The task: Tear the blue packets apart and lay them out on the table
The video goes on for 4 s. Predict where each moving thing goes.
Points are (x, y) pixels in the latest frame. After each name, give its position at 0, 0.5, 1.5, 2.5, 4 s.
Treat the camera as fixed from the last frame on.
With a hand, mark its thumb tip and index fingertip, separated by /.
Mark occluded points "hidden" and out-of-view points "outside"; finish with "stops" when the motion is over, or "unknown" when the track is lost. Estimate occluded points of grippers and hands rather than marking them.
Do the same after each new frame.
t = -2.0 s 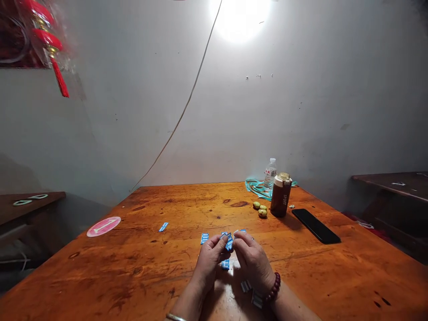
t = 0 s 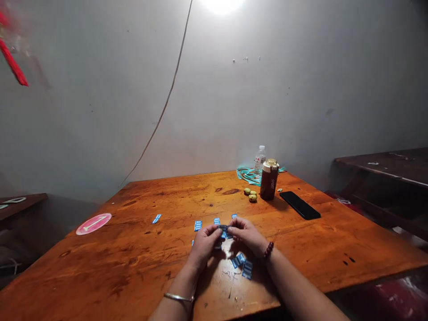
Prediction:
blue packet strip: (247, 269) (247, 269) (247, 269) (247, 269) (232, 238)
right hand: (229, 229)/(231, 230) (244, 260)/(239, 254) (224, 224)/(223, 223) (225, 231)/(230, 231) (233, 239)/(237, 238)

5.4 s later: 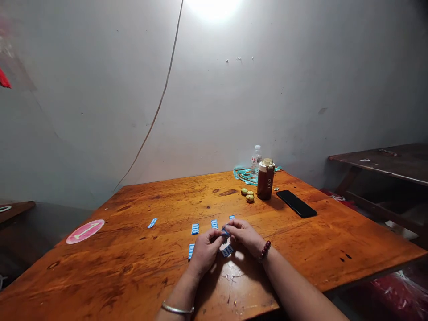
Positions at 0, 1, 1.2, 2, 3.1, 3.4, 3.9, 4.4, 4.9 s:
bunch of blue packets: (225, 237) (223, 234) (223, 233) (223, 231) (218, 233) (217, 236) (217, 233) (217, 233) (221, 228)
left hand: (225, 235)/(227, 237) (224, 237)/(224, 239) (223, 233)/(224, 239) (220, 229)/(221, 232) (217, 227)/(221, 236) (216, 226)/(222, 236) (213, 224)/(221, 232) (213, 224)/(221, 231) (217, 228)/(222, 230)
right hand: (227, 225)/(227, 229) (227, 236)/(223, 232) (228, 234)/(226, 236) (227, 232)/(230, 230) (220, 233)/(217, 226) (221, 232)/(219, 235) (222, 231)/(216, 223) (222, 229)/(222, 233) (224, 225)/(221, 226)

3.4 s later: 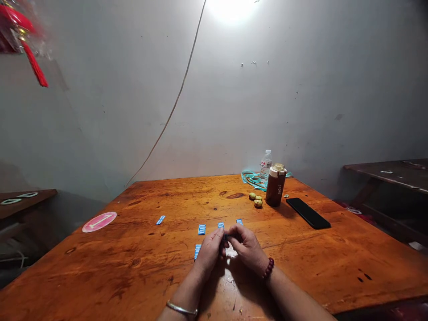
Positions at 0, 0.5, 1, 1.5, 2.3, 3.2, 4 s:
bunch of blue packets: (225, 239) (224, 236) (225, 236) (230, 231) (226, 234) (228, 230) (246, 244)
left hand: (224, 228)/(230, 239) (221, 226)/(228, 236) (221, 226)/(229, 234) (225, 230)/(230, 233) (222, 227)/(228, 233) (227, 231)/(228, 234) (215, 224)/(214, 220)
right hand: (230, 236)/(227, 238) (230, 234)/(224, 225) (230, 232)/(229, 236) (233, 228)/(230, 229) (231, 232)/(226, 229) (232, 229)/(232, 232) (247, 239)/(246, 240)

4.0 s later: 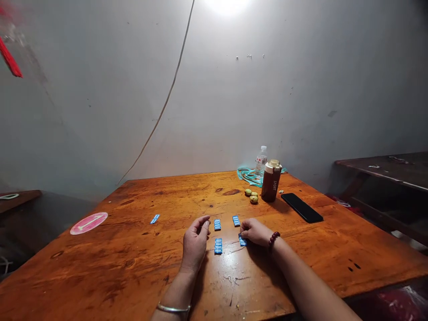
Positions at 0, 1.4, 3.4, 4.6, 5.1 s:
bunch of blue packets: (242, 240) hidden (242, 244) hidden (221, 245)
left hand: (210, 222)/(210, 217) (187, 217)/(186, 212) (180, 215)/(182, 216) (213, 223)/(210, 216) (212, 221)/(210, 217)
right hand: (243, 235)/(242, 237) (219, 255)/(213, 238) (246, 218)/(247, 226) (219, 230)/(219, 220) (224, 225)/(223, 218)

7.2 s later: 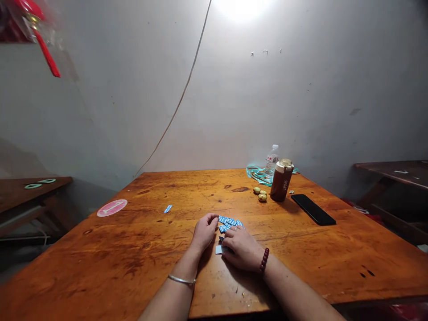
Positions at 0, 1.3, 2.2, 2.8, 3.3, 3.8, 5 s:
bunch of blue packets: (228, 230) (232, 237) (229, 233) (230, 242) (229, 244) (229, 243) (224, 243)
left hand: (218, 218)/(220, 218) (220, 224)/(222, 225) (228, 232)/(226, 219) (226, 230)/(227, 225) (225, 230)/(226, 227) (222, 226)/(222, 229) (215, 219)/(217, 221)
right hand: (223, 253)/(225, 251) (238, 222)/(235, 224) (234, 235)/(231, 229) (239, 232)/(238, 233) (235, 230)/(233, 225) (243, 225)/(240, 227) (230, 232)/(231, 239)

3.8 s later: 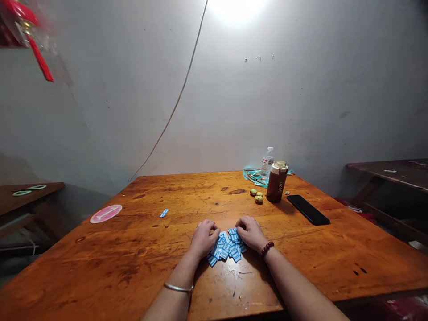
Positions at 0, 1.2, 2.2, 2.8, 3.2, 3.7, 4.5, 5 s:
left hand: (218, 230)/(219, 233) (212, 223)/(214, 225) (223, 238)/(224, 235) (216, 221)/(217, 222) (216, 223)/(218, 222) (216, 223)/(217, 221) (219, 230)/(221, 231) (218, 224)/(215, 227)
right hand: (240, 228)/(237, 230) (226, 235)/(228, 243) (240, 239)/(237, 229) (243, 245)/(244, 241) (240, 238)/(236, 240) (240, 244)/(233, 236) (240, 229)/(237, 228) (248, 225)/(243, 223)

